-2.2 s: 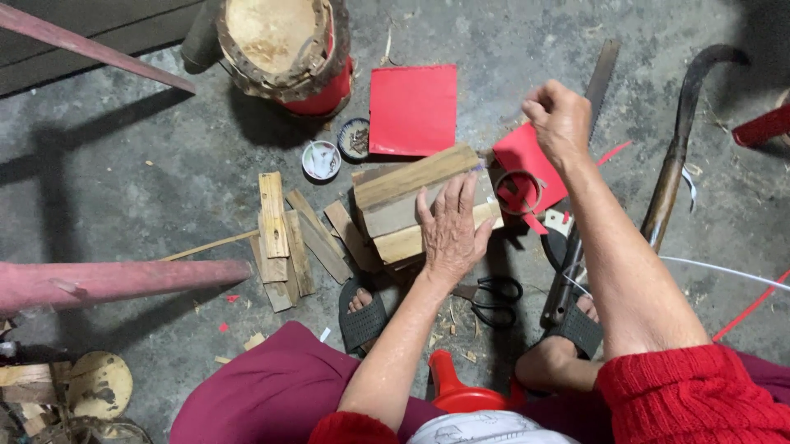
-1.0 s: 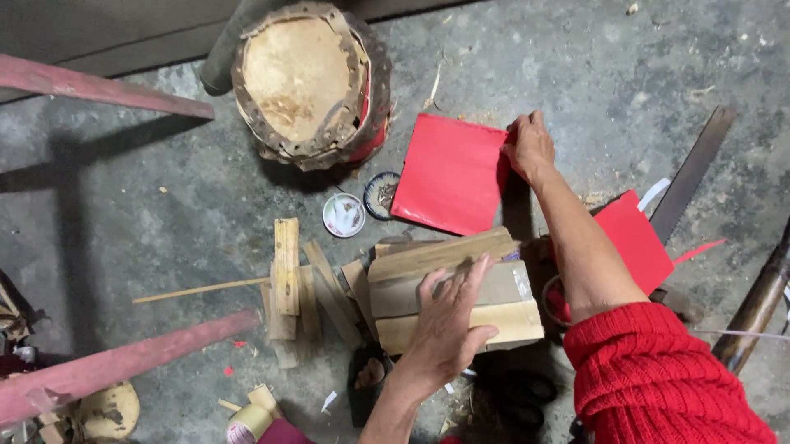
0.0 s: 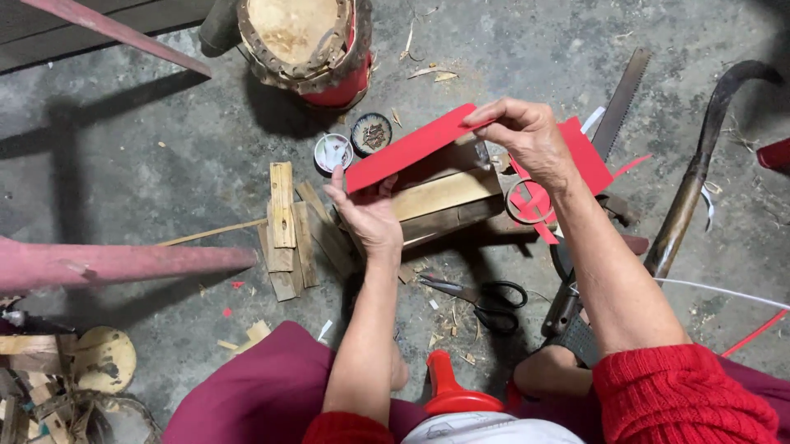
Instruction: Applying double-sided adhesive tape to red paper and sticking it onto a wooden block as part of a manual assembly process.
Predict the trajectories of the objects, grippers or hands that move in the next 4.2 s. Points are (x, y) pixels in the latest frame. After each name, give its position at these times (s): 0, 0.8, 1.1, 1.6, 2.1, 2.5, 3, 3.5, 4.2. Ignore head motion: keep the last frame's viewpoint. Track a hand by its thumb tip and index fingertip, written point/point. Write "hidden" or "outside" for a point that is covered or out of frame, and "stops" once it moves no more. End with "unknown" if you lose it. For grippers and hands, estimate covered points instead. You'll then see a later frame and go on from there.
red paper sheet: (411, 148) (418, 160) (414, 150) (417, 164) (416, 165) (417, 163) (414, 165) (412, 169) (413, 172)
left hand: (321, 186)/(336, 165) (372, 179)/(337, 157) (370, 180)/(332, 164) (360, 179)/(321, 166) (364, 179)/(323, 164) (364, 180)/(322, 164) (360, 178)/(320, 163) (360, 181)/(321, 164) (365, 185)/(331, 164)
right hand: (473, 131)/(471, 120) (497, 152)/(501, 130) (490, 156)/(494, 157) (483, 160)/(490, 159) (481, 160)/(491, 161) (482, 168)/(490, 165) (479, 170)/(488, 166) (480, 170)/(475, 141) (481, 177)/(471, 147)

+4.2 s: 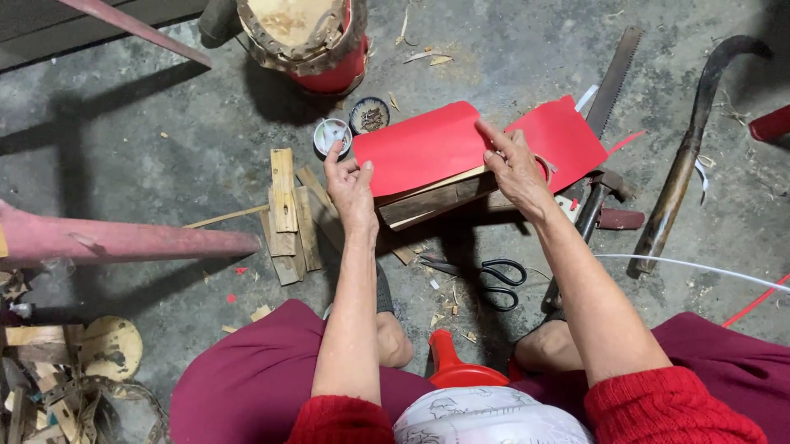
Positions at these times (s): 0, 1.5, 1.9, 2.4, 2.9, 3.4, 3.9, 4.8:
red paper sheet: (420, 149) (410, 154) (426, 148) (425, 150) (442, 167) (436, 220) (440, 261) (433, 219)
wooden stave drum body: (432, 192) (429, 186) (434, 190) (431, 187) (390, 166) (393, 193) (425, 213) (416, 198)
left hand: (371, 162)/(337, 139) (485, 140)/(473, 111) (356, 174)/(338, 171) (392, 187)/(371, 165) (434, 196)/(421, 164) (420, 222)/(422, 185) (428, 243)/(440, 215) (430, 224)/(403, 188)
right hand: (488, 156)/(479, 126) (487, 156)/(486, 157) (490, 152)/(489, 156) (492, 155)/(488, 155) (463, 200)/(460, 199) (460, 195)/(483, 148) (448, 241)/(463, 218) (469, 188)/(471, 197)

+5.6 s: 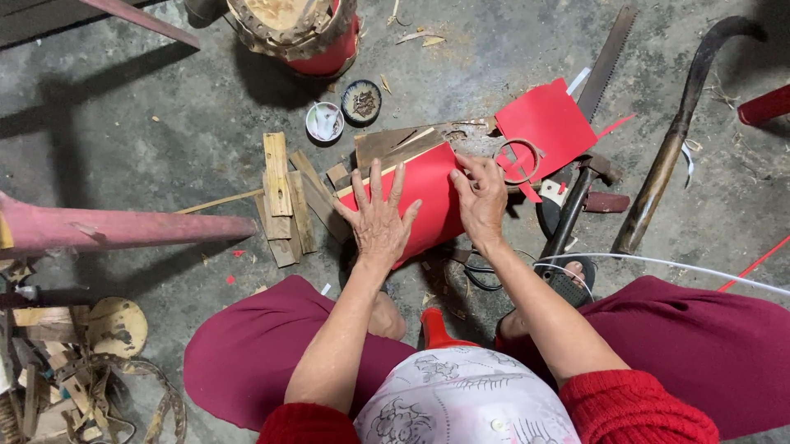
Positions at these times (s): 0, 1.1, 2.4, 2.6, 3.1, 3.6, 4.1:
left hand: (418, 201)/(402, 167) (437, 189)/(428, 153) (432, 178)/(404, 138) (434, 181)/(410, 140) (438, 184)/(413, 141) (439, 187)/(424, 142) (429, 176)/(416, 134)
right hand: (450, 172)/(455, 156) (459, 170)/(471, 181) (497, 190)/(498, 184) (462, 189)/(465, 176) (469, 185)/(473, 191) (467, 190)/(470, 195) (508, 174)/(505, 175)

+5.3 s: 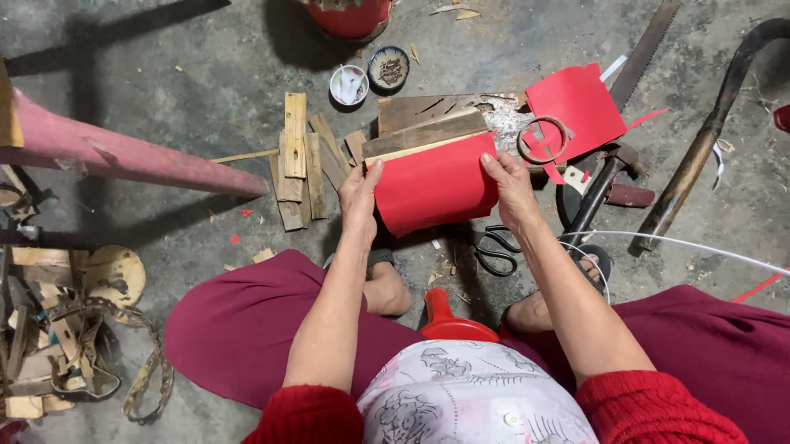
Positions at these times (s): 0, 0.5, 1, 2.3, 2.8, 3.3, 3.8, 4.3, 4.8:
red paper sheet: (433, 184) (444, 173) (440, 161) (451, 162) (444, 167) (437, 163) (416, 161) stops
wooden stave drum body: (427, 154) (442, 141) (437, 138) (432, 131) stops
roll of double-sided tape: (542, 139) (542, 139) (542, 139) (542, 139) (537, 143) (534, 138) (519, 133) (490, 136) (485, 148)
narrow red paper scraps: (548, 164) (548, 164) (548, 164) (548, 164) (541, 151) (538, 149) (569, 119) (563, 116) (556, 111)
left hand: (381, 161)/(375, 159) (393, 138)/(387, 140) (482, 133)/(479, 95) (487, 142)/(482, 102) (480, 151)/(479, 102) (473, 145)/(466, 124) (493, 117)/(480, 105) (470, 124)/(469, 111) (476, 135)/(475, 126)
right hand: (483, 155)/(481, 155) (502, 148)/(500, 152) (493, 145)/(490, 145) (571, 173)/(572, 168) (546, 149)/(559, 155) (547, 145)/(551, 148) (529, 132)/(537, 135) (521, 132)/(527, 120) (527, 128)/(526, 126)

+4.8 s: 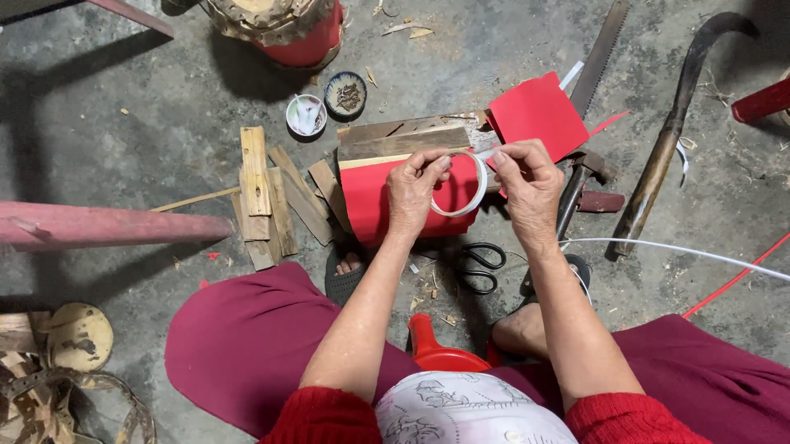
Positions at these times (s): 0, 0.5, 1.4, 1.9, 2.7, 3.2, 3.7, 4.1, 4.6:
red paper sheet: (383, 200) (383, 200) (383, 200) (383, 200) (383, 200) (399, 194) (406, 192) (411, 192) (417, 205)
roll of double-sided tape: (456, 184) (450, 206) (449, 212) (471, 200) (471, 213) (501, 210) (504, 217) (508, 216) (489, 220)
left hand: (448, 161)/(446, 152) (456, 182)/(457, 171) (457, 191)/(458, 179) (462, 182)/(459, 170) (466, 189)/(461, 183) (459, 172)/(464, 142) (461, 170)/(474, 150) (471, 165)/(473, 158) (453, 156)/(461, 157)
right hand: (498, 153)/(497, 151) (505, 149)/(506, 146) (516, 163)/(514, 155) (513, 163)/(523, 154) (470, 173)/(475, 179) (505, 171)/(505, 172) (503, 180)/(502, 181) (502, 180)/(502, 182) (488, 184)/(488, 185)

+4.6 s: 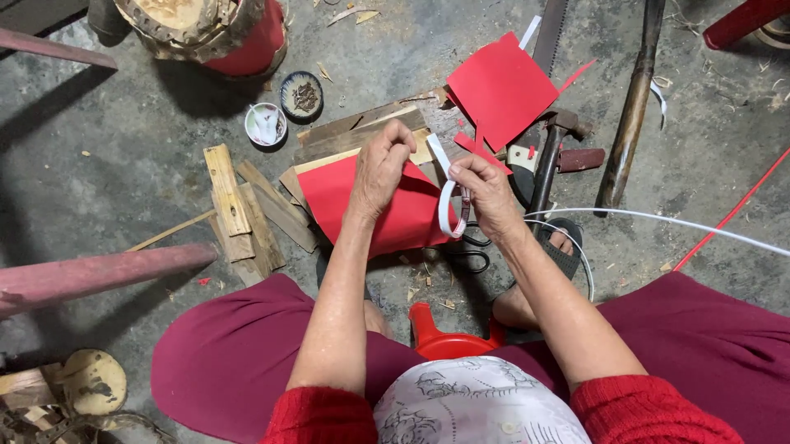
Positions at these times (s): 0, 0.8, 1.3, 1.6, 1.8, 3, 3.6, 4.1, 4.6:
left hand: (406, 149)/(415, 148) (410, 146)/(413, 136) (413, 140)/(416, 136) (417, 140)/(415, 137) stops
right hand: (451, 170)/(452, 170) (441, 171)/(442, 173) (439, 171)/(441, 173) (439, 171)/(439, 172) (438, 172)/(438, 172) (449, 167)/(447, 175) (447, 178)/(443, 181) (435, 169)/(441, 178) (435, 166)/(448, 177)

